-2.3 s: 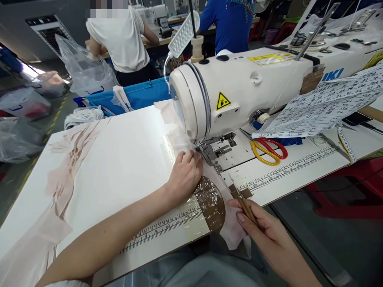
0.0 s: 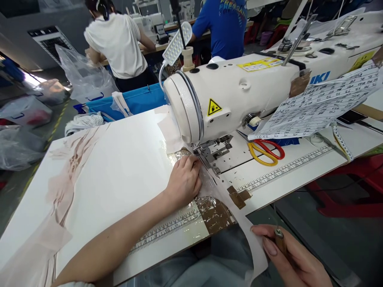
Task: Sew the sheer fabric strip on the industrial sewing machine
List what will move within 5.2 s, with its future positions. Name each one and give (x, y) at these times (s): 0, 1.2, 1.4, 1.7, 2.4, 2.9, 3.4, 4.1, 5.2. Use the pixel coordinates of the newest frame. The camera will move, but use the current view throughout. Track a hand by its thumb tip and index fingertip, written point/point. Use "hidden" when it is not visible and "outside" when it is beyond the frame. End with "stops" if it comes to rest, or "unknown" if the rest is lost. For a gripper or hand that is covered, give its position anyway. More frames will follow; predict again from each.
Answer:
sheer pale pink fabric strip: (221, 195) (203, 170) stops
left hand: (198, 173)/(201, 163) (195, 157)/(193, 160) (195, 157)/(193, 160) (194, 158)/(193, 159) (196, 157)/(194, 160) (194, 158)/(194, 159) (195, 157)/(193, 158) (194, 157)/(193, 158) (190, 158)/(193, 158)
right hand: (266, 237)/(255, 231) (220, 180)/(212, 170) (221, 180)/(214, 169) (220, 178)/(213, 168) (218, 183)/(211, 168) stops

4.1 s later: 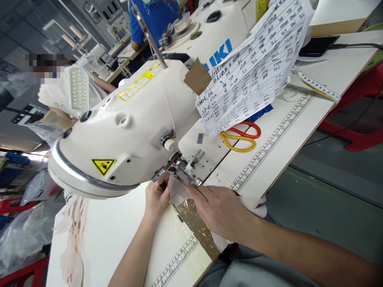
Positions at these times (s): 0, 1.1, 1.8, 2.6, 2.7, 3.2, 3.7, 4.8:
sheer pale pink fabric strip: (178, 191) (180, 191) (182, 193) (210, 214) (214, 214) (215, 220) (211, 216) (202, 214)
wooden-handled awl: hidden hidden hidden (254, 247) (266, 242) (262, 238) (250, 238) (221, 223)
left hand: (169, 180)/(171, 181) (167, 183)/(171, 180) (168, 183)/(173, 180) (176, 193)/(182, 185) (177, 195)/(183, 185) (173, 203)/(183, 187) (170, 200)/(179, 183) (172, 194)/(178, 184)
right hand: (201, 199)/(189, 189) (201, 199)/(187, 187) (199, 198)/(188, 188) (251, 252)/(236, 231) (257, 248)/(243, 224) (252, 246)/(250, 246) (242, 245)/(236, 240) (217, 225)/(212, 227)

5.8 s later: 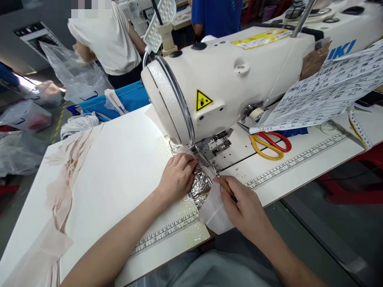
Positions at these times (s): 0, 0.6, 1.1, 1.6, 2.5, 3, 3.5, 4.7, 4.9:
sheer pale pink fabric strip: (214, 195) (207, 190) (193, 197) (197, 181) stops
wooden-handled awl: (226, 187) (222, 183) (204, 209) (224, 183) (210, 167) (209, 165) hidden hidden hidden
left hand: (191, 170)/(198, 161) (191, 170)/(198, 158) (195, 164)/(195, 161) (186, 157)/(191, 159) (189, 156)/(193, 157) stops
right hand: (224, 188)/(215, 184) (219, 184)/(213, 181) (202, 212)/(189, 204) (222, 187)/(217, 176) (214, 176)/(209, 168) stops

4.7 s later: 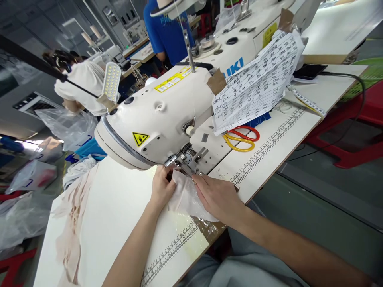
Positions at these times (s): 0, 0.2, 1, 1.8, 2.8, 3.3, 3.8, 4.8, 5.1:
sheer pale pink fabric strip: (184, 195) (184, 194) (185, 195) (184, 194) (197, 201) (196, 198) (197, 193) (189, 187) (185, 187)
wooden-handled awl: hidden hidden hidden hidden (220, 213) (215, 206) (212, 203) (198, 195) (201, 198)
left hand: (175, 174)/(177, 170) (175, 172)/(177, 171) (176, 175)/(178, 170) (173, 172)/(175, 171) (183, 189)/(186, 175) (185, 189)/(186, 173) (190, 194)/(189, 177) (184, 190)/(183, 174) (176, 186)/(181, 173)
right hand: (198, 184)/(194, 178) (199, 184)/(194, 179) (198, 184)/(193, 178) (198, 183)/(193, 175) (227, 216)/(216, 207) (222, 208)/(214, 202) (218, 204)/(210, 199) (205, 197)/(198, 193) (207, 200)/(200, 196)

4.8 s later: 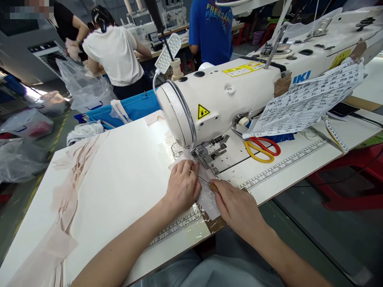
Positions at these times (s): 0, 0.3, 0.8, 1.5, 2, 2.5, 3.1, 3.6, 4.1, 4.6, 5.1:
sheer pale pink fabric strip: (203, 177) (201, 175) (205, 172) (186, 160) (182, 158) (177, 154) (168, 141) (166, 139) (161, 137) (159, 151) (159, 151)
wooden-handled awl: (212, 187) (216, 190) (230, 189) (241, 186) (241, 186) (235, 187) (205, 177) (205, 175) (203, 184) (196, 195) (203, 197)
sheer pale pink fabric strip: hidden hidden hidden hidden hidden hidden hidden hidden hidden (8, 281) outside
left hand: (197, 178)/(199, 164) (190, 172)/(198, 162) (201, 182)/(203, 169) (206, 186)/(205, 171) (206, 187)/(205, 171) (204, 183)/(202, 167) (197, 175)/(199, 163) (196, 174)/(199, 163) (184, 168)/(188, 159) (66, 263)/(69, 243) outside
right hand: (220, 190)/(212, 185) (222, 193)/(214, 187) (234, 192)/(225, 185) (240, 187)/(234, 184) (240, 188)/(234, 183) (231, 190)/(228, 175) (205, 187)/(199, 183) (203, 185)/(199, 178) (202, 193)/(199, 184) (201, 203)/(195, 187) (192, 214)/(191, 201)

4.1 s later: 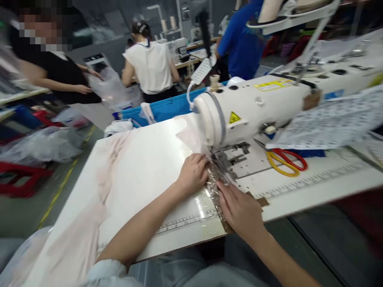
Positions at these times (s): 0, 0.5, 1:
sheer pale pink fabric strip: (193, 136) (190, 147) (190, 147)
wooden-handled awl: (224, 183) (218, 191) (224, 195)
sheer pale pink fabric strip: hidden (71, 225) (60, 234)
left hand: (206, 167)/(210, 160) (105, 225)/(108, 210) (72, 234)/(76, 248)
right hand: (223, 192)/(220, 183) (222, 199)/(218, 184) (213, 207)/(211, 197)

